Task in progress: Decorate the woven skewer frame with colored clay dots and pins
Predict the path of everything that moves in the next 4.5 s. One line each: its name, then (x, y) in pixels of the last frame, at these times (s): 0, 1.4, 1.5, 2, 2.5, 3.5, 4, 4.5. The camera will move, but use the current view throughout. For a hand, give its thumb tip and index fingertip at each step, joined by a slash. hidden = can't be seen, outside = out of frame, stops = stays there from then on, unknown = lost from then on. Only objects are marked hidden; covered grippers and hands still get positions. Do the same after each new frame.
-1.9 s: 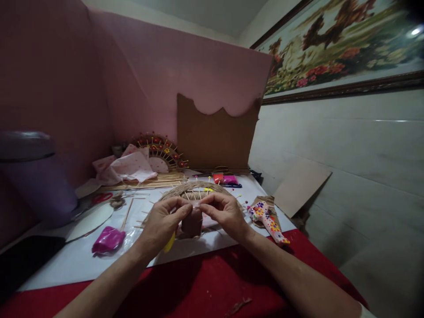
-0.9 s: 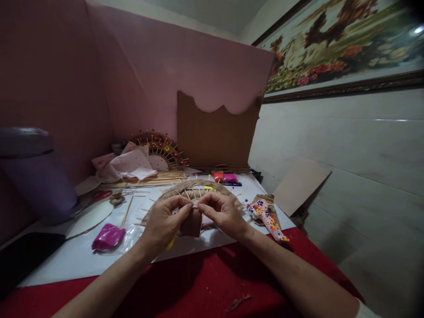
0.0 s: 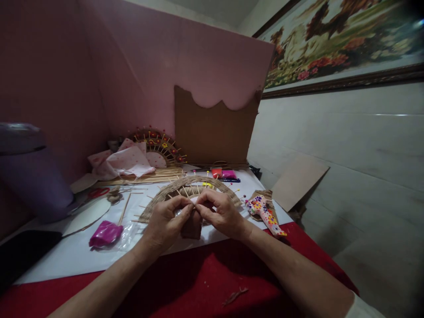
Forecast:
right hand: (197, 206)/(198, 210) (198, 200)/(198, 205) (199, 196)/(198, 203) (197, 202)/(200, 207) (196, 205)/(200, 207) (196, 204)/(201, 206) (195, 205)/(200, 208) (197, 202)/(203, 207)

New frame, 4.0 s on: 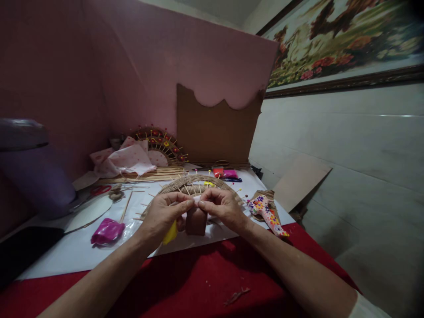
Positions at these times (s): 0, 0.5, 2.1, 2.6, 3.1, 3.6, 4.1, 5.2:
brown clay in clear plastic bag: (195, 221) (192, 219) (194, 221) (195, 235) (192, 240) stops
yellow clay in clear plastic bag: (170, 232) (170, 232) (170, 232) (170, 232) (170, 232) (170, 232) hidden (187, 220)
left hand: (196, 202)/(193, 206) (194, 201)/(191, 204) (195, 201)/(188, 208) (194, 213)/(195, 218) (187, 205)/(193, 204) (193, 197)/(195, 204) unknown
right hand: (198, 204)/(203, 206) (199, 200)/(205, 206) (200, 200)/(205, 205) (208, 194)/(207, 188) (202, 195)/(201, 190) (198, 204)/(200, 202) (198, 203)/(196, 205) (202, 200)/(208, 207)

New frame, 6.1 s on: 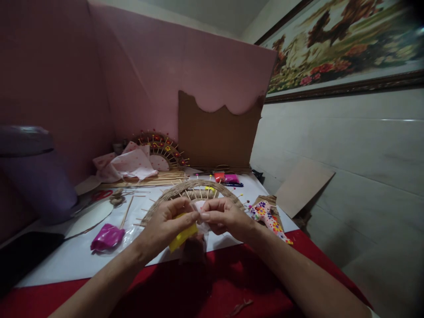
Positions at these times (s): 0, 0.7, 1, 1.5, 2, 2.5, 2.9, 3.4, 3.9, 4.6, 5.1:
yellow clay in clear plastic bag: (185, 233) (202, 199) (188, 204) (184, 206) (185, 206) (189, 200) (188, 207) (190, 210) (187, 213) stops
left hand: (200, 213)/(196, 219) (201, 213)/(197, 230) (197, 215)/(194, 232) (193, 214)/(190, 234) (196, 216)/(193, 234) (193, 212)/(190, 220) (197, 205)/(194, 198) (198, 208)/(194, 204) (195, 208)/(191, 206) stops
right hand: (202, 217)/(205, 222) (203, 219)/(200, 222) (202, 217)/(201, 222) (205, 213)/(203, 214) (200, 218)/(190, 210) (202, 207)/(196, 199) (200, 207)/(196, 201) (201, 206)/(203, 209) (201, 208)/(197, 203) (202, 206)/(198, 204) (202, 207)/(201, 210)

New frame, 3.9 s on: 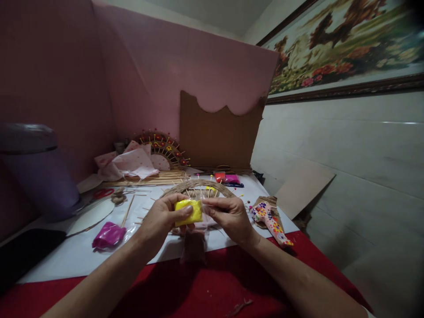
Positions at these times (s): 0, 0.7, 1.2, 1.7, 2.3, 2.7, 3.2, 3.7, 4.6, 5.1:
yellow clay in clear plastic bag: (189, 212) (188, 212) (188, 215) (186, 214) (184, 214) (183, 211) (185, 210) (185, 206) (187, 213) (191, 241)
left hand: (196, 208)/(193, 206) (196, 208)/(192, 206) (197, 210)/(193, 208) (195, 209)/(192, 207) (194, 208)/(189, 205) (191, 205)/(186, 202) (193, 206)/(187, 203) (193, 204)/(186, 199) (196, 206)/(187, 204) (206, 226)/(197, 231)
right hand: (203, 208)/(199, 202) (204, 205)/(199, 204) (203, 206)/(202, 210) (203, 212)/(204, 214) (201, 208)/(205, 209) (216, 190)/(220, 197) (219, 185)/(216, 199) (210, 195)/(208, 201) (215, 187)/(213, 198) (212, 191)/(211, 197)

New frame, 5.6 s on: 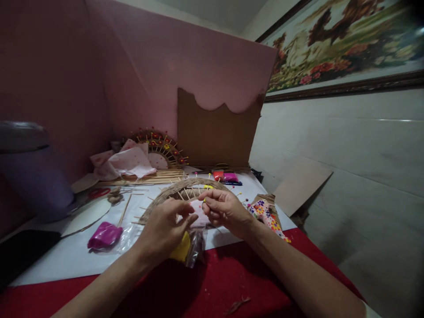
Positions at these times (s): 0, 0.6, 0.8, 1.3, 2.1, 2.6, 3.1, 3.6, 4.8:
small yellow clay dot: (203, 201) (201, 212) (194, 208) (193, 205) hidden hidden (178, 182) (180, 165) hidden
left hand: (197, 216)/(195, 217) (200, 212)/(198, 214) (197, 208)/(192, 207) (195, 204)/(195, 205) (193, 202)/(191, 208) (192, 203)/(189, 204) (180, 182)/(175, 183) (181, 166)/(178, 167) (175, 182)/(181, 183)
right hand: (205, 199)/(201, 200) (203, 204)/(194, 203) (205, 197)/(199, 199) (201, 204)/(205, 210) (198, 207)/(203, 213) (199, 204)/(199, 209) (199, 202)/(202, 208) (199, 207)/(199, 214) (204, 201)/(202, 213)

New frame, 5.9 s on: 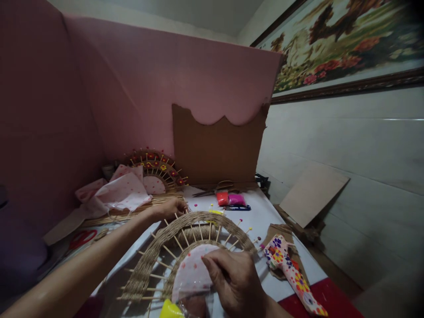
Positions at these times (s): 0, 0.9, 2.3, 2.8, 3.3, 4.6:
left hand: (187, 219)/(186, 218) (177, 205)/(172, 202) (178, 213)/(175, 210) (179, 213)/(176, 210) (179, 214)/(177, 211) (176, 213)/(179, 211)
right hand: (210, 263)/(205, 274) (207, 264)/(203, 276) (202, 269)/(202, 281) stops

